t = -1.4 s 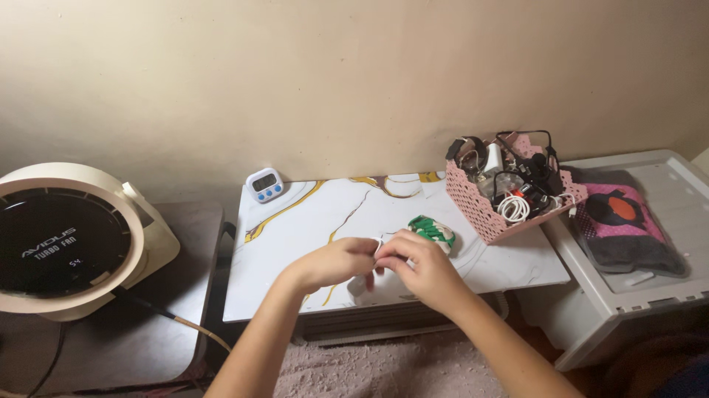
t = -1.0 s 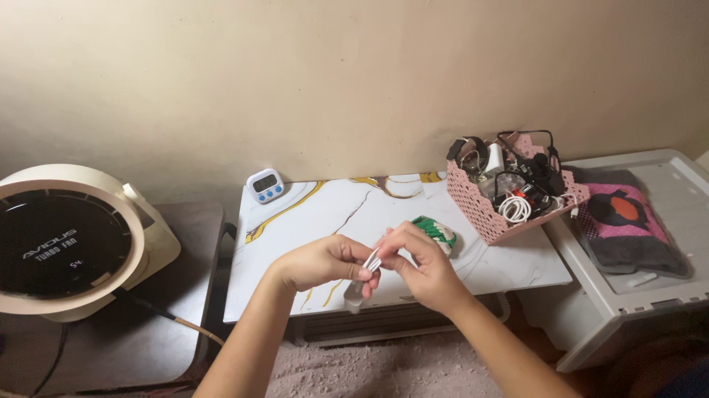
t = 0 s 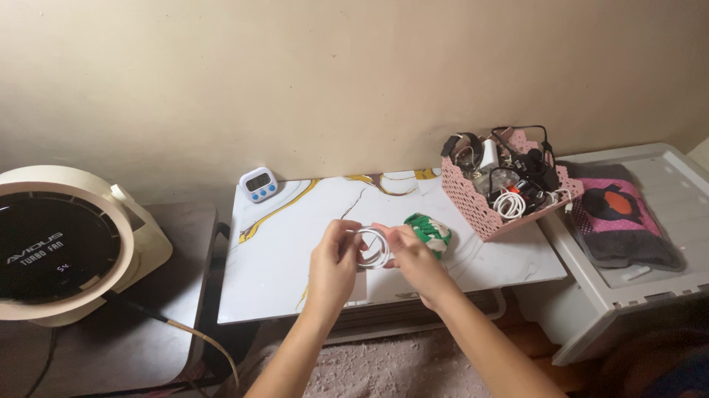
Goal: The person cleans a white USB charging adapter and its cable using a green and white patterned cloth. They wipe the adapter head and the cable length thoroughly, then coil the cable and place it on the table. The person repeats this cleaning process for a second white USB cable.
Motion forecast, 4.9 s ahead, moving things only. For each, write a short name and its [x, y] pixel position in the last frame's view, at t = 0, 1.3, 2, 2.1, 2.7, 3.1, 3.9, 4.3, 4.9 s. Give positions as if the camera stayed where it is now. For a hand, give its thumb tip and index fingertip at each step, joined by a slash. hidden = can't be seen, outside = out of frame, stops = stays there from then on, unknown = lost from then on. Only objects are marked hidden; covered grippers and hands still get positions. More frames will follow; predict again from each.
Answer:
white charger with coiled cable: [371, 249] [335, 211] [303, 183] [305, 184] [326, 192] stops
white USB cable: [508, 205] [508, 205] [508, 205] [508, 205] [434, 197] [422, 178] [368, 256] [388, 264] [396, 272]
left hand: [360, 236]/[360, 229] [329, 197]/[335, 194] [335, 185]/[345, 171] [322, 184]/[335, 168] [357, 228]/[363, 218] [379, 222]/[370, 192] [265, 238]/[279, 241] [252, 226]/[260, 223] [382, 269]/[389, 252]
right hand: [381, 239]/[372, 228] [376, 238]/[375, 226] [374, 242]/[367, 235] [377, 241]/[370, 234] [430, 199]/[442, 187] [439, 164]/[425, 162] [413, 259]/[409, 261] [416, 282]/[397, 261] [418, 278]/[401, 248]

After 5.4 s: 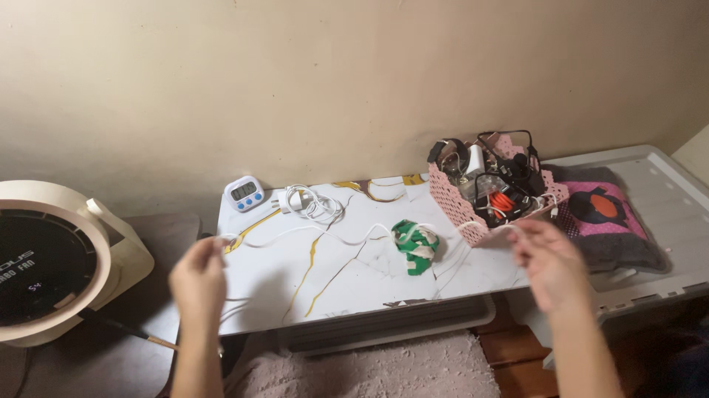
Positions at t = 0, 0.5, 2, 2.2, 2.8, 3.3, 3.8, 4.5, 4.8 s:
white USB cable: [371, 232] [405, 290] [384, 265] [382, 268] [393, 302] [375, 322] [381, 337] [374, 344] [362, 395]
green and white patterned cloth: [415, 245] [415, 245] [415, 245] [415, 245] [403, 235] [407, 256] [380, 269] [388, 272] [391, 265]
left hand: [219, 245]/[222, 241] [351, 322]/[367, 261] [225, 155]/[235, 163] [214, 147]/[223, 154] [370, 222]/[372, 215] [370, 257]/[372, 253] [377, 271]/[383, 271] [379, 270]/[377, 271] [383, 270]/[378, 270]
right hand: [522, 239]/[519, 225] [435, 259]/[428, 245] [417, 291]/[416, 304] [425, 301]/[426, 311] [407, 244]/[404, 220] [425, 233]/[408, 241] [394, 247]/[370, 260] [401, 244]/[380, 253] [390, 250]/[380, 254]

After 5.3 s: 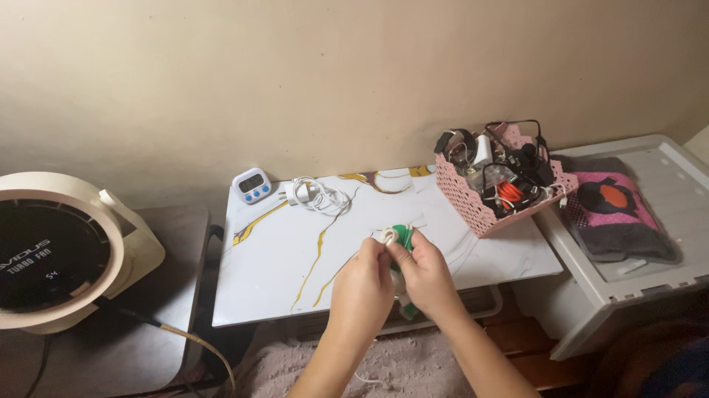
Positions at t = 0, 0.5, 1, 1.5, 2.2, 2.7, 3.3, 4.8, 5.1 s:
white USB cable: [367, 378] [375, 380] [373, 371] [374, 352] [386, 335] [384, 317] [377, 328] [375, 317] [405, 320]
green and white patterned cloth: [399, 254] [400, 256] [398, 263] [396, 263] [401, 259] [399, 256] [380, 279] [380, 274] [399, 276]
left hand: [386, 257]/[381, 255] [392, 266]/[387, 265] [392, 266]/[388, 266] [389, 266]/[387, 269] [381, 249]/[389, 258] [373, 241]/[379, 237] [377, 235]/[382, 241] [372, 212]/[375, 223] [315, 185]/[326, 191]
right hand: [395, 241]/[386, 241] [395, 237]/[393, 252] [399, 229]/[393, 247] [399, 226]/[388, 243] [401, 238]/[392, 245] [421, 227]/[397, 228] [387, 247]/[372, 248] [382, 239]/[368, 245] [394, 253]/[389, 269]

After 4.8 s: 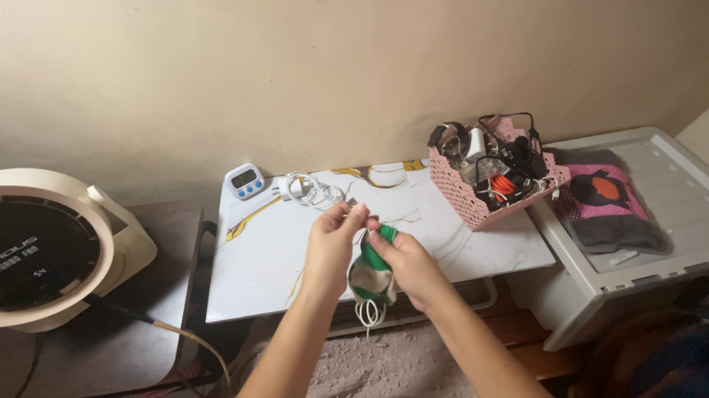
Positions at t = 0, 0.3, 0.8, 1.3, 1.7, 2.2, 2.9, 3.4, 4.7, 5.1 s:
white USB cable: [369, 312] [399, 314] [388, 300] [392, 296] [368, 249] [360, 231] [364, 228] [329, 315] [319, 315] [397, 261]
green and white patterned cloth: [373, 269] [392, 271] [388, 254] [378, 256] [383, 260] [411, 279] [393, 261] [394, 246] [371, 253] [398, 233]
left hand: [364, 207]/[368, 218] [307, 182]/[318, 187] [378, 215]/[390, 217] [353, 199]/[362, 209] [348, 205]/[357, 213] [330, 211]/[349, 214] [377, 266]/[373, 258] [396, 297]/[396, 276] [380, 267]/[375, 271] [387, 290]/[387, 291]
right hand: [375, 234]/[361, 240] [388, 248]/[383, 264] [390, 232]/[378, 246] [382, 243]/[369, 252] [387, 236]/[375, 246] [413, 246]/[402, 258] [404, 255]/[393, 250] [420, 226]/[407, 225] [385, 257]/[373, 253] [417, 211]/[406, 210]

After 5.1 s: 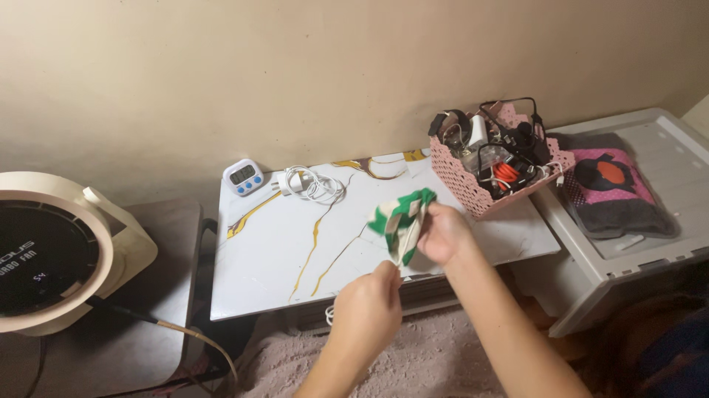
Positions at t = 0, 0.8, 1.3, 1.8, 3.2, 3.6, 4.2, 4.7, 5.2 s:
white USB cable: [401, 252] [392, 233] [396, 235] [363, 232] [385, 280] [388, 272] [395, 221] [377, 234] [381, 218]
green and white patterned cloth: [401, 223] [402, 213] [389, 218] [375, 231] [386, 221] [383, 222] [395, 212] [375, 233] [398, 224]
left hand: [390, 282]/[391, 282] [379, 259]/[383, 259] [388, 262]/[388, 265] [379, 241]/[381, 246] [372, 237]/[361, 230] [383, 249]/[379, 245] [384, 252]/[384, 254] [385, 251]/[377, 258] [371, 249]/[372, 259]
right hand: [420, 201]/[409, 200] [417, 187]/[401, 190] [408, 204]/[399, 202] [389, 231]/[378, 225] [398, 210]/[392, 205] [394, 215]/[386, 213] [411, 191]/[405, 189] [385, 230]/[375, 233] [410, 199]/[395, 209]

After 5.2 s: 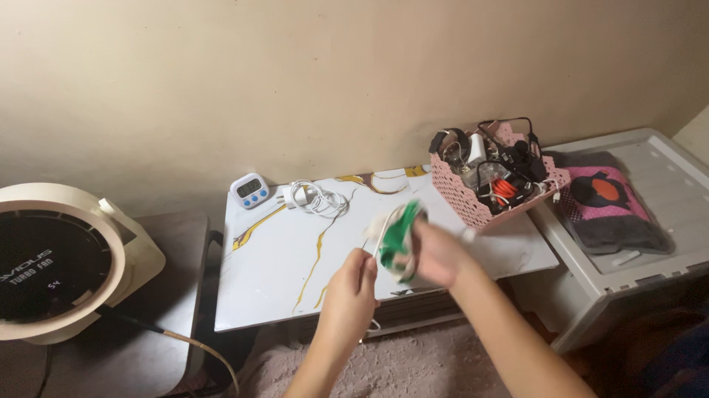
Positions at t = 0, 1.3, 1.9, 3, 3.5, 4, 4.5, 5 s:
white USB cable: [382, 232] [365, 243] [368, 240] [378, 257] [372, 250] [355, 219] [366, 274] [386, 265]
green and white patterned cloth: [399, 238] [377, 272] [378, 274] [406, 280] [417, 284] [393, 277] [411, 269] [411, 279]
left hand: [373, 262]/[374, 272] [351, 222]/[356, 228] [358, 221]/[363, 223] [337, 207]/[352, 219] [309, 197]/[322, 196] [377, 220]/[391, 220] [341, 221]/[352, 221] [364, 217]/[352, 244]
right hand: [411, 213]/[396, 223] [374, 261]/[369, 271] [380, 255]/[372, 265] [399, 265]/[394, 272] [413, 271]/[403, 279] [394, 253]/[381, 248] [416, 255]/[404, 251] [421, 245]/[412, 244]

